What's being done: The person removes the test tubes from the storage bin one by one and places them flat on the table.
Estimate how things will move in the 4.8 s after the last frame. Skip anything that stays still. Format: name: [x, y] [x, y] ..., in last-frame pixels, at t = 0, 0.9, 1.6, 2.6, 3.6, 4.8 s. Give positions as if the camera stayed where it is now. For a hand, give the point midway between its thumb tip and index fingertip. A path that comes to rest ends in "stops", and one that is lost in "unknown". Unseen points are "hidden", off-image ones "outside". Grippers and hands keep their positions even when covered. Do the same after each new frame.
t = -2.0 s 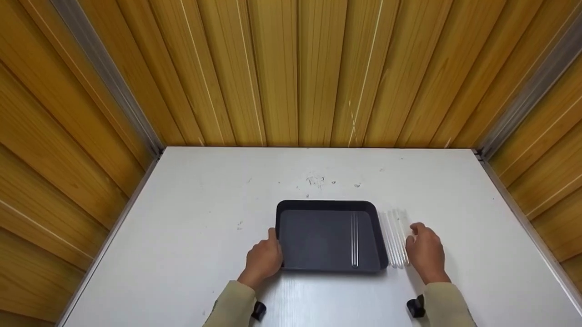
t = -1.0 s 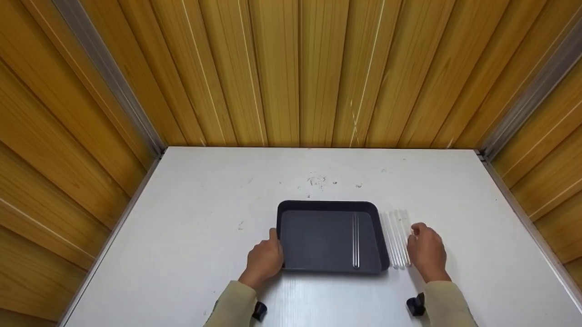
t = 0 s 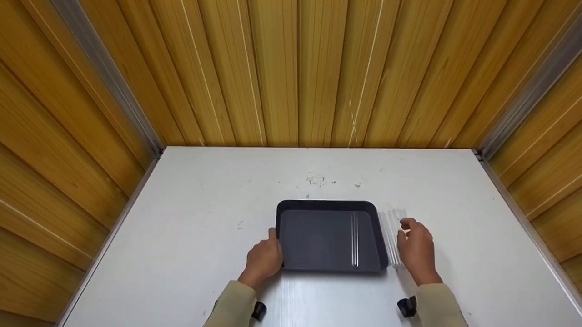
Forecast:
right hand: [405, 228] [383, 228] [371, 231] [362, 235] [356, 238] [364, 231]

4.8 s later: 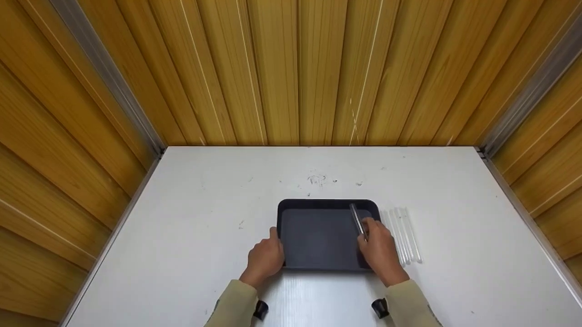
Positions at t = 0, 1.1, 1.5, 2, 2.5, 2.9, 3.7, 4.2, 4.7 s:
clear glass test tube: [362, 231] [376, 228] [381, 228] [387, 229] [393, 229] [398, 233] [411, 233] [418, 234] [420, 234]
right hand: [366, 230] [379, 227] [385, 228] [391, 230] [398, 230] [402, 233] [416, 234] [424, 235] [427, 235]

